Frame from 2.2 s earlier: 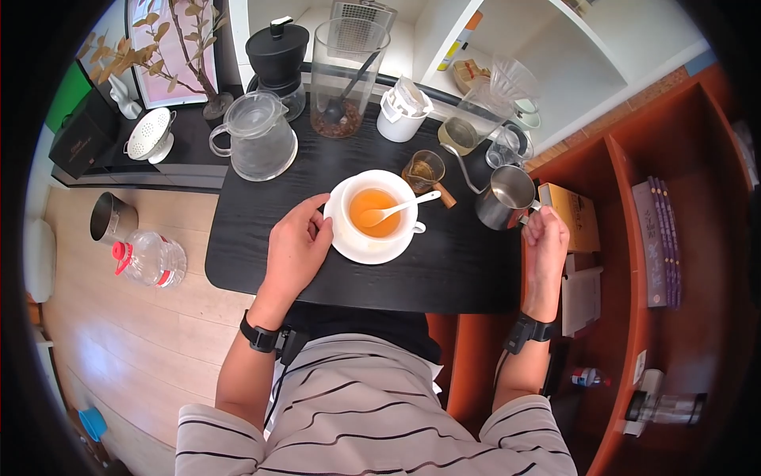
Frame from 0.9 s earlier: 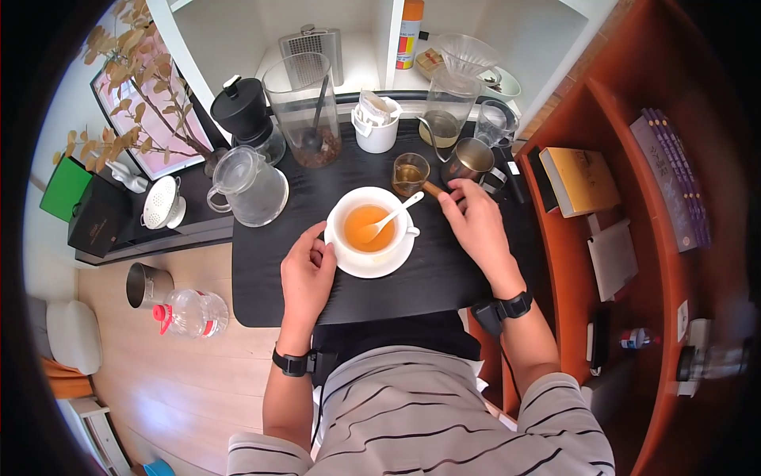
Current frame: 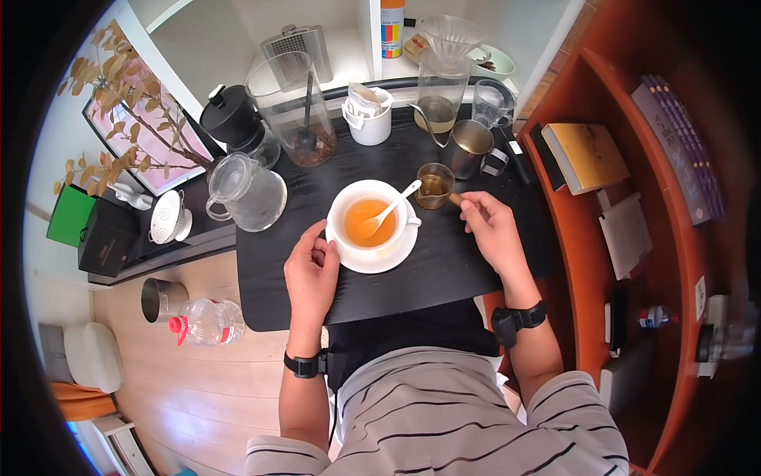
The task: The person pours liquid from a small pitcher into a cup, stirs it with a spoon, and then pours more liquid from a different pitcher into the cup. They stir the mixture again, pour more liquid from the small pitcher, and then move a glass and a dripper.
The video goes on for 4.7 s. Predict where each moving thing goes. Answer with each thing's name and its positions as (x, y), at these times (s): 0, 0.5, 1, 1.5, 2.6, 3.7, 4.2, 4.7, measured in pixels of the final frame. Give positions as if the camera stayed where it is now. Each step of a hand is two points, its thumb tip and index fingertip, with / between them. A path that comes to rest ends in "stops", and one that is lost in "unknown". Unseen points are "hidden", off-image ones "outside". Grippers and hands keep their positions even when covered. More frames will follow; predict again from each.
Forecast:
small glass pitcher with wooden handle: (434, 186) (437, 185) (436, 185) (433, 185) (418, 181) stops
white ceramic spoon: (391, 207) (391, 207) (391, 207) (391, 207) (396, 214) (397, 200) (417, 215) (447, 241)
right hand: (461, 202)/(457, 200) (468, 196)/(467, 193) (463, 196)/(461, 198) (472, 195)/(478, 187) (413, 199)/(403, 199) (435, 195)/(421, 190) (452, 226)/(442, 218) (489, 236)/(480, 235)

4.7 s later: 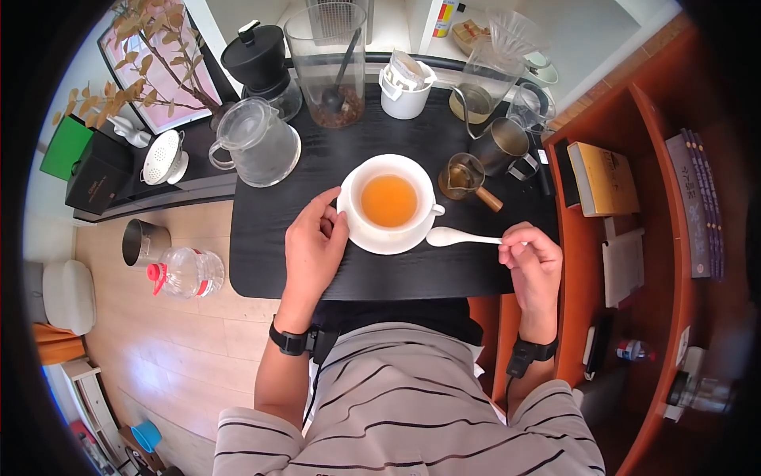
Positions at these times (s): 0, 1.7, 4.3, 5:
small glass pitcher with wooden handle: (461, 176) (448, 163) stops
white ceramic spoon: (468, 238) (446, 224) stops
white teacup: (389, 198) (389, 198) (547, 124) (551, 120)
right hand: (510, 241)/(503, 240) (479, 188)/(490, 172) (572, 154)/(561, 163) (575, 146)/(567, 156)

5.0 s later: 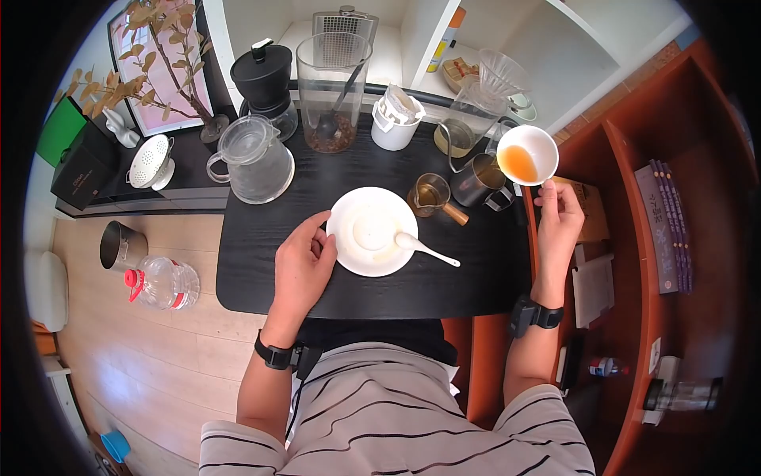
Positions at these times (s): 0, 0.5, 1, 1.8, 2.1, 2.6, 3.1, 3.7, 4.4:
white teacup: (527, 156) (537, 150) (532, 151) (510, 163) (388, 215) (374, 220) (377, 221) (376, 221) (382, 209)
right hand: (548, 180)/(540, 188) (558, 175)/(552, 182) (550, 181)/(552, 183) (534, 199)/(524, 203) (431, 234)/(421, 243) (410, 236)/(401, 248) (418, 236)/(408, 246) (423, 231)/(413, 243) (442, 264)/(451, 250)

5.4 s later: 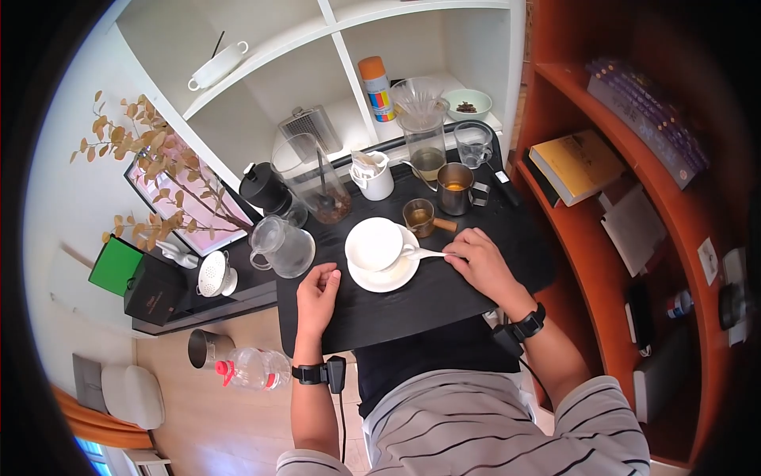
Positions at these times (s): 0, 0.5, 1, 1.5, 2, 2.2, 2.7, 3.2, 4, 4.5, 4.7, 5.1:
right hand: (449, 259)/(448, 252) (448, 261)/(448, 253) (448, 261)/(450, 249) (447, 261)/(450, 249) (443, 259)/(447, 247) (442, 258)/(447, 245) (440, 259)/(446, 245) (441, 256)/(447, 244) (447, 247)/(451, 242) (460, 236)/(464, 234) (465, 225)/(470, 222) (449, 222)/(451, 227)

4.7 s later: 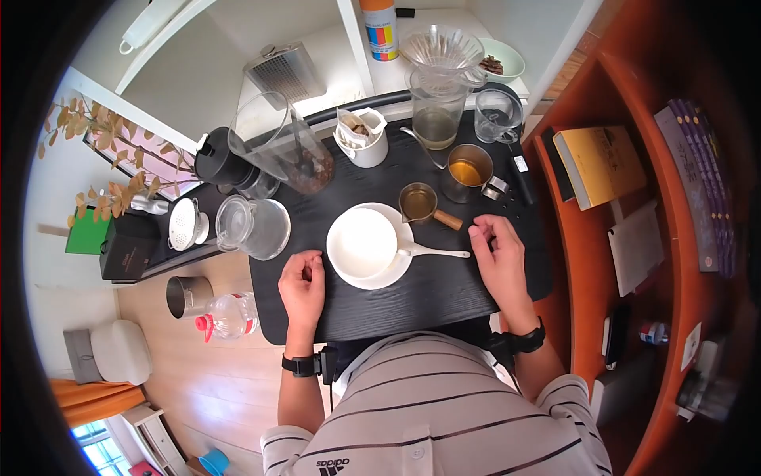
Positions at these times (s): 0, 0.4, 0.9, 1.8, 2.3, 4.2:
small glass pitcher with wooden handle: (417, 203) (418, 203) (414, 203) (398, 193) (375, 207) (371, 206)
right hand: (471, 229)/(477, 224) (452, 219)/(453, 219) (442, 220)/(434, 235) (435, 218)/(429, 223) (415, 232)/(412, 227) (412, 236)/(412, 221)

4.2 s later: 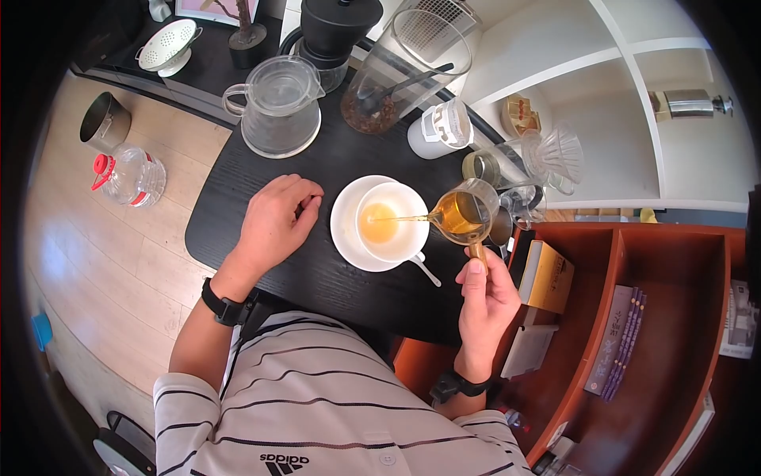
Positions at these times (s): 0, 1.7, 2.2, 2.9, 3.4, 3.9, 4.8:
small glass pitcher with wooden handle: (466, 213) (480, 213) (478, 214) (454, 221) (482, 210) (444, 207) (442, 208)
right hand: (472, 259)/(469, 244) (475, 262)/(483, 247) (472, 263)/(481, 248) (455, 266)/(466, 248) (483, 254)/(469, 241) (458, 234)/(439, 238) (497, 258)/(500, 251)

